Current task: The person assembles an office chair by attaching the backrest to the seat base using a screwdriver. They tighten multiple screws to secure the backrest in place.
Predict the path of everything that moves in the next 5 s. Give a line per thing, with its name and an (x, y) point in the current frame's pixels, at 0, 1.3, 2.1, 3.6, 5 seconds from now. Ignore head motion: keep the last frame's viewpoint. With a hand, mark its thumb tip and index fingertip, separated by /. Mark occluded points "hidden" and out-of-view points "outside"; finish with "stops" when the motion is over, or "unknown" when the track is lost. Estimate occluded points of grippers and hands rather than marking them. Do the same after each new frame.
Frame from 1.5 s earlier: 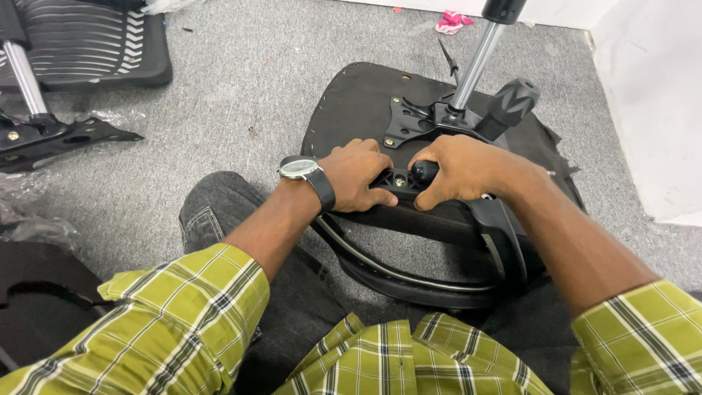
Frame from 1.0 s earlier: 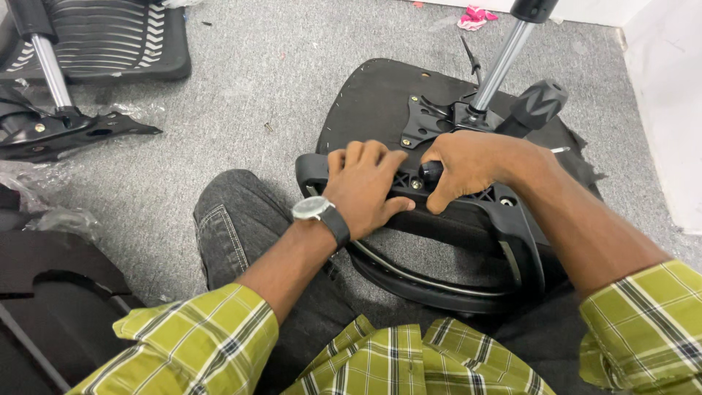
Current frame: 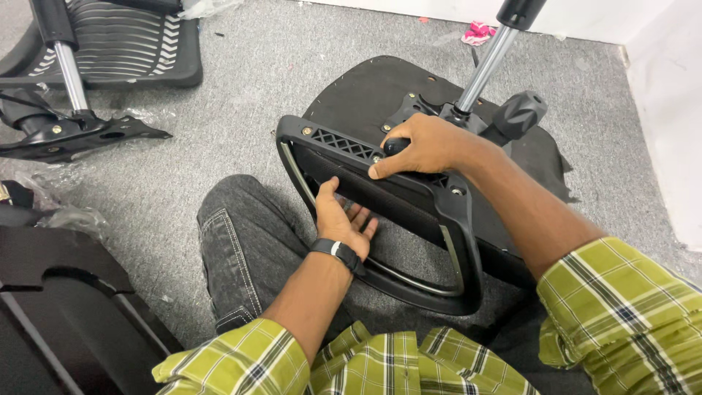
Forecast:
black-handled screwdriver: (398, 146) (383, 132) (437, 154) (442, 158) (480, 121)
left hand: (334, 179)/(345, 196) (340, 168)/(355, 182) (388, 157)/(378, 160) (378, 188)/(378, 161) (378, 165)/(380, 149)
right hand: (375, 177)/(389, 159) (383, 159)/(402, 156) (387, 143)/(399, 149) (395, 136)/(402, 140) (459, 71)/(462, 74)

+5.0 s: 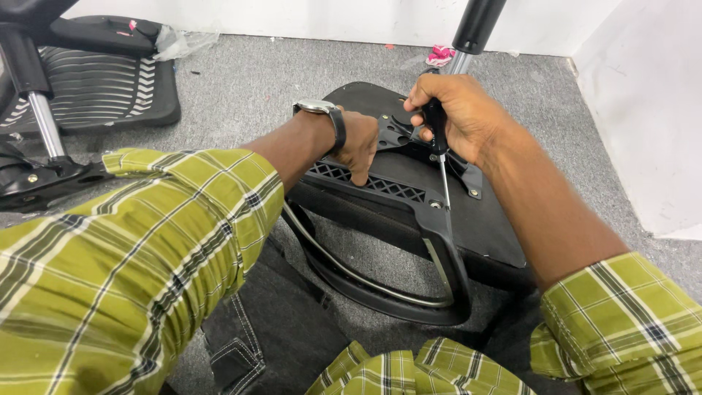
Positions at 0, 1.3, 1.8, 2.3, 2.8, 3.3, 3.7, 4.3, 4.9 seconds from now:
black-handled screwdriver: (439, 137) (411, 113) (388, 117) (385, 117) (371, 116) stops
left hand: (354, 184)/(354, 170) (360, 168)/(361, 163) (379, 152)/(373, 148) (376, 152)/(370, 147) (369, 152)/(361, 151) (373, 132)/(353, 136) (385, 125)/(377, 101) (381, 122)/(375, 94) (379, 136)/(381, 118)
right hand: (415, 96)/(418, 98) (445, 42)/(432, 67) (403, 55)/(397, 74) (398, 55)/(390, 78) (371, 80)/(372, 51) (368, 82)/(388, 68) (369, 73)/(412, 67) (373, 80)/(375, 56) (364, 77)/(374, 68)

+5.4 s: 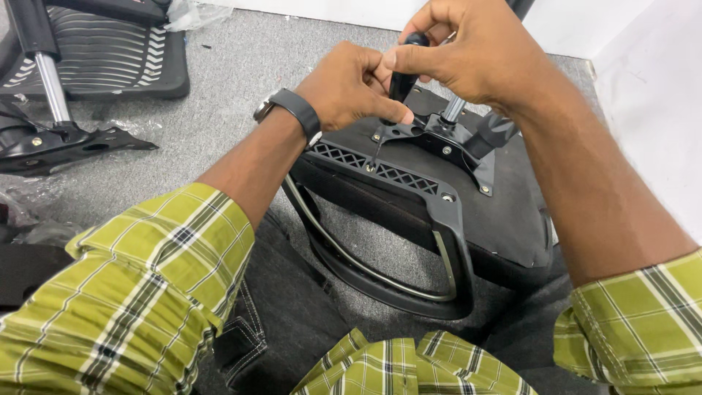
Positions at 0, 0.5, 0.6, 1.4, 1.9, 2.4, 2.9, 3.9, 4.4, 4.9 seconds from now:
black-handled screwdriver: (397, 97) (399, 98) (401, 97) (401, 100) (389, 99) (395, 99) (394, 99) (397, 62) (420, 82) (430, 90)
left hand: (401, 120)/(384, 103) (395, 123)/(397, 101) (394, 115)/(399, 105) (395, 115)/(399, 104) (403, 125)/(364, 109) (400, 121)/(394, 107) (402, 122)/(384, 106) (415, 79)/(387, 66) (367, 165)/(370, 162) (373, 167)/(375, 166)
right hand: (406, 67)/(417, 52) (398, 42)/(411, 13) (413, 49)/(415, 22) (400, 56)/(403, 49) (387, 57)/(402, 48) (400, 52)/(403, 43) (396, 53)/(403, 33) (409, 23)/(412, 5) (410, 47)/(427, 9) (428, 61)/(446, 22)

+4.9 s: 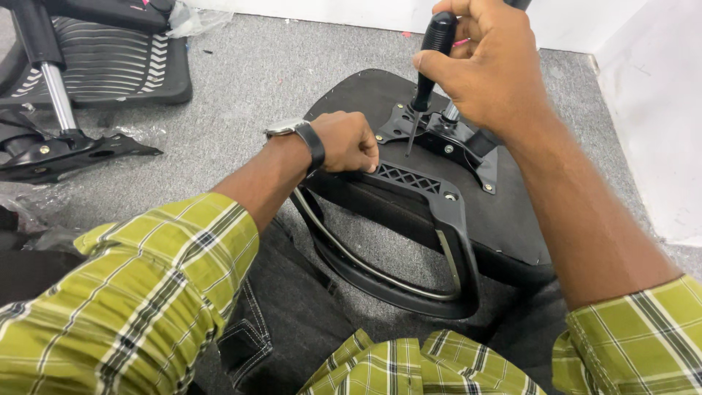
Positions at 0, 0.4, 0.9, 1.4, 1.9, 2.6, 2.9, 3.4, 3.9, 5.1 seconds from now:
black office chair seat with armrest and wheeled base: (430, 168) (430, 168) (430, 168) (430, 168) (428, 170) (415, 147) (405, 137) (407, 125) (412, 104) (451, 34)
black-handled screwdriver: (423, 90) (427, 95) (440, 95) (474, 97) (446, 180) (411, 127) (417, 100) (434, 78) (442, 29) outside
left hand: (370, 168)/(372, 167) (365, 174)/(360, 165) (368, 173)/(360, 161) (366, 173)/(360, 164) (363, 218)/(358, 222) (355, 101)/(355, 115) (354, 71)/(351, 85) (366, 19)/(317, 50) outside outside
right hand: (421, 62)/(437, 24) (426, 59)/(443, 26) (437, 61)/(455, 28) (457, 56)/(455, 40) (382, 208)/(395, 163) (376, 148)/(394, 146) (374, 122)/(388, 117) (381, 93)/(387, 90) (388, 34)/(386, 47) outside

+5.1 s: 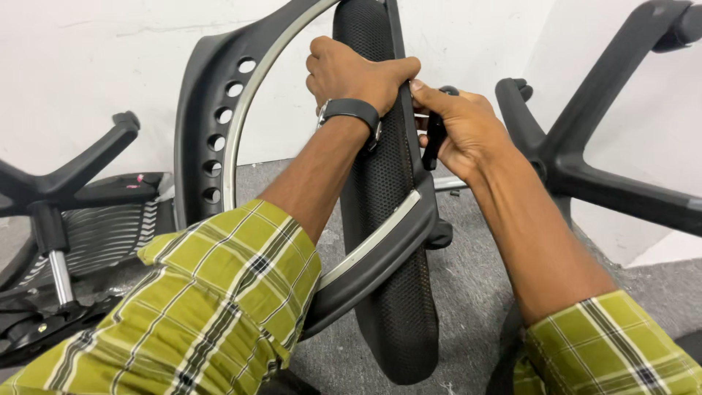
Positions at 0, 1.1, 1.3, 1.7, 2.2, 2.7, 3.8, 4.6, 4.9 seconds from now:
black office chair seat with armrest and wheeled base: (389, 181) (401, 184) (406, 182) (408, 180) (402, 177) (398, 174) (399, 171) (404, 161) (408, 166)
black-handled screwdriver: (434, 143) (458, 134) (463, 132) (466, 164) (463, 162) (461, 161) (460, 151) (469, 150) (479, 151)
small dark screw: hidden hidden hidden hidden hidden (299, 144) (253, 318) stops
left hand: (418, 71)/(334, 54) (442, 94)/(436, 84) (452, 89)/(442, 85) (428, 46)/(419, 49) (275, 30)/(280, 55) (296, 143)/(299, 134) (253, 286)/(257, 287) (225, 171)/(247, 183) (315, 125)/(293, 133)
right hand: (417, 88)/(416, 103) (454, 86)/(459, 87) (457, 79)/(468, 85) (425, 109)/(433, 104) (398, 138)/(429, 139) (394, 130)/(422, 142) (395, 117)/(427, 126) (404, 110)/(436, 121) (412, 114)/(445, 126)

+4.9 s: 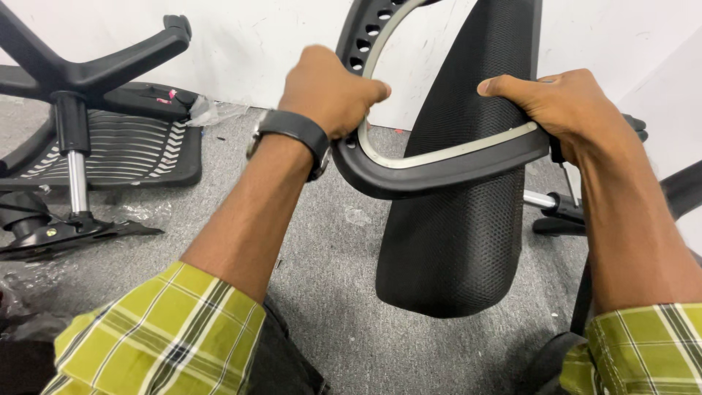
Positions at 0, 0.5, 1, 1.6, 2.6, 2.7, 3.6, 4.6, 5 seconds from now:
black office chair seat with armrest and wheeled base: (469, 151) (427, 159) (337, 172) (300, 192) (373, 221) (371, 227) (413, 257) (414, 272) (421, 271)
black-handled screwdriver: (557, 151) (489, 83) hidden hidden hidden hidden (446, 263) (457, 278) (457, 283)
left hand: (385, 84)/(356, 88) (306, 151)/(297, 174) (213, 203)/(213, 214) (173, 236)/(133, 236) (294, 284)/(265, 299) (304, 297)/(271, 312) (386, 375)/outside (314, 250)/(308, 244) (317, 253)/(300, 241)
right hand: (492, 93)/(523, 115) (430, 104)/(453, 109) (308, 116)/(346, 117) (251, 150)/(296, 148) (324, 218)/(368, 189) (328, 228)/(366, 201) (380, 316)/(397, 283) (392, 325)/(405, 294) (391, 325)/(403, 295)

